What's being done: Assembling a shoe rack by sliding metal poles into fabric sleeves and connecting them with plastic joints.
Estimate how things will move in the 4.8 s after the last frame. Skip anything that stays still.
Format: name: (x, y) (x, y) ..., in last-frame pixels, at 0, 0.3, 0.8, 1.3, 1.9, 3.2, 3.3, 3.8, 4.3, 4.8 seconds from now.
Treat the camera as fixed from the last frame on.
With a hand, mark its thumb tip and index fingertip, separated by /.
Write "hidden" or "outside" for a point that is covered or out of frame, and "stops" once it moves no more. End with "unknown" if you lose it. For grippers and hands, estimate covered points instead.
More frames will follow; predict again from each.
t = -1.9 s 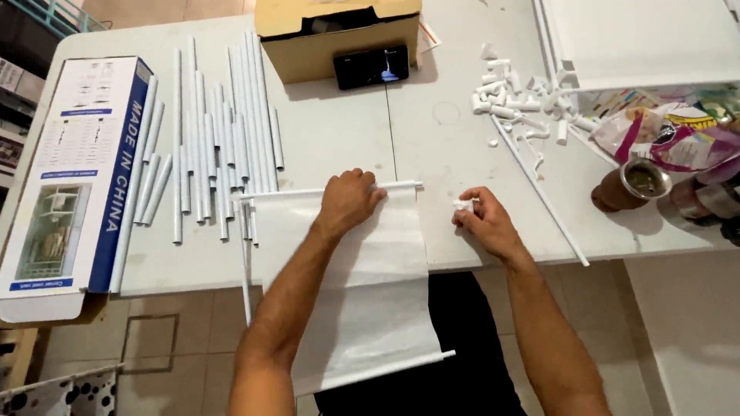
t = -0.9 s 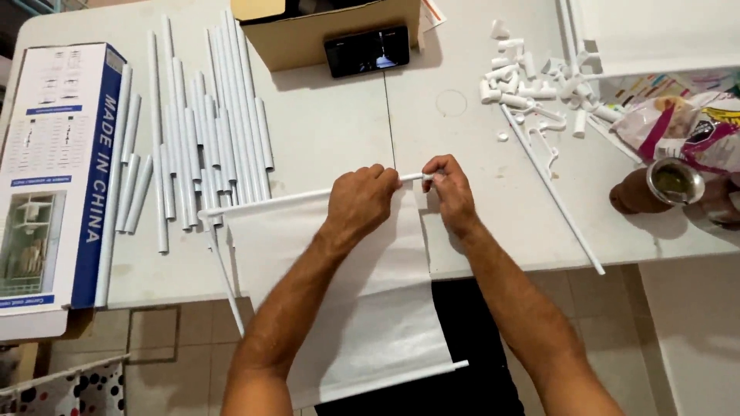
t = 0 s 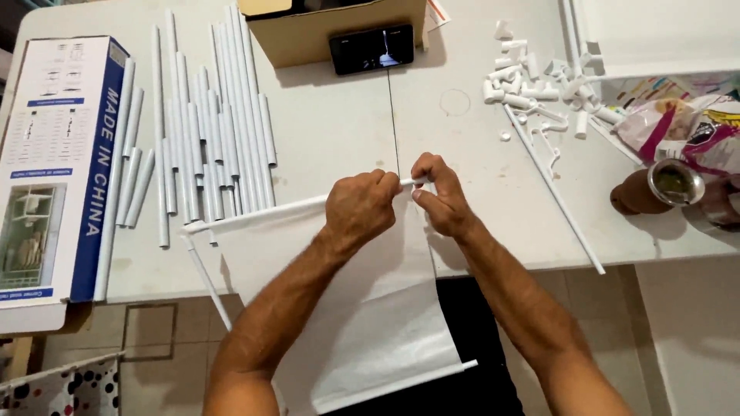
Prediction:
white fabric shelf panel with poles: (338, 300) (360, 295) (381, 271) (384, 270) (375, 252) (353, 261) (351, 256) (358, 269) (408, 274) (385, 229)
white plastic corner connector: (422, 181) (430, 177) (466, 162) (459, 158) (443, 153) (434, 145) (435, 142) (436, 126) (538, 198) (506, 122)
white plastic corner connector: hidden hidden hidden hidden (537, 112) (529, 281) (533, 299) (523, 307) (527, 303) (530, 300)
left hand: (384, 182)/(387, 196) (395, 183)/(386, 190) (335, 186)/(311, 204) (287, 194)/(272, 212) (290, 187)/(283, 181) (482, 336)/(477, 311) (469, 324)/(477, 310) (491, 350)/(493, 351) (505, 414)/(506, 410) (479, 348)/(479, 352)
right hand: (416, 189)/(416, 179) (426, 183)/(427, 171) (461, 170)/(462, 158) (453, 169)/(450, 156) (536, 113)/(536, 107) (536, 290)/(524, 272) (541, 308)/(528, 287) (511, 309)/(506, 291) (470, 315)/(484, 327) (483, 280)/(480, 290)

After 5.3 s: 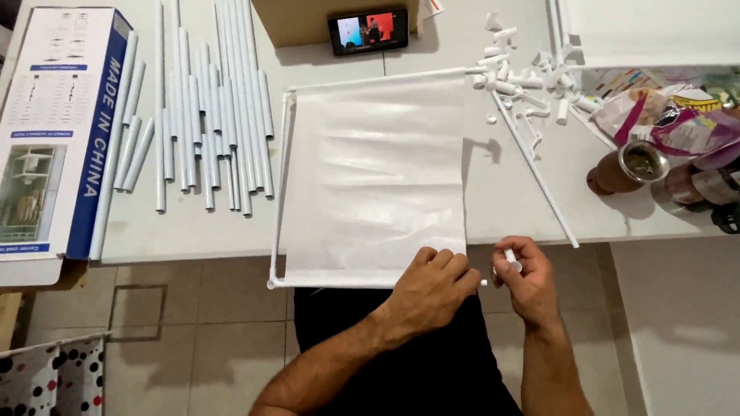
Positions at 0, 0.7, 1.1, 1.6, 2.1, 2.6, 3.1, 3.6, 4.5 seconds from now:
white fabric shelf panel with poles: (373, 185) (376, 178) (373, 177) (372, 185) (372, 187) (381, 180) (387, 184) (407, 183) (409, 267)
white plastic corner connector: (479, 75) (481, 72) (480, 74) (484, 91) (483, 94) (486, 78) (480, 78) (460, 30) (327, 143)
white plastic corner connector: (512, 261) (496, 269) (497, 269) (498, 276) (487, 275) (491, 273) (510, 256) (571, 223) (511, 151)
left hand: (480, 289)/(467, 283) (478, 275)/(468, 274) (477, 275)/(466, 276) (466, 276)/(464, 280) (462, 275)/(462, 279) (474, 282)/(469, 275) (404, 274)/(403, 273) (457, 285)/(457, 280) (299, 302)/(291, 322)
right hand: (500, 259)/(498, 246) (502, 263)/(488, 249) (499, 264)/(490, 256) (478, 280)/(485, 265) (473, 285)/(479, 266) (476, 275)/(481, 265) (491, 253)/(510, 236) (477, 273)/(471, 267) (502, 235)/(503, 242)

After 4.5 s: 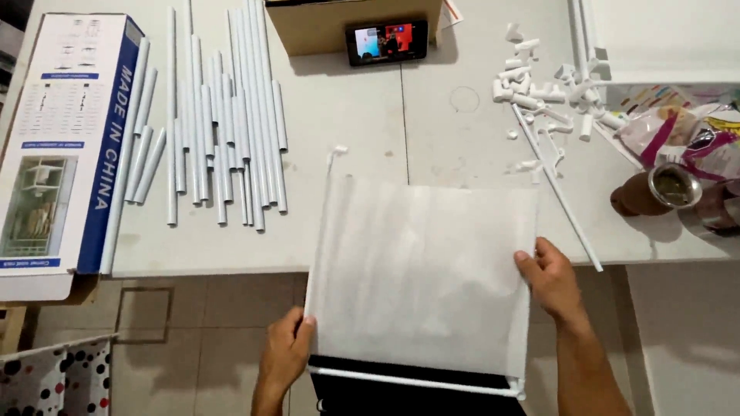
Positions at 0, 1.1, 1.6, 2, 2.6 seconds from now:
white fabric shelf panel with poles: (422, 283) (408, 283) (408, 281) (406, 269) (399, 258)
white plastic corner connector: (338, 151) (325, 169) (326, 167) (327, 163) (328, 160)
white plastic corner connector: (531, 168) (498, 177) hidden hidden hidden
left hand: (309, 317)/(300, 338) (325, 174)/(321, 162) (319, 171)/(320, 162) stops
right hand: (518, 253)/(519, 260) (520, 208)/(528, 196) (471, 187)/(477, 177) (429, 49)/(446, 37) (406, 31)/(421, 34)

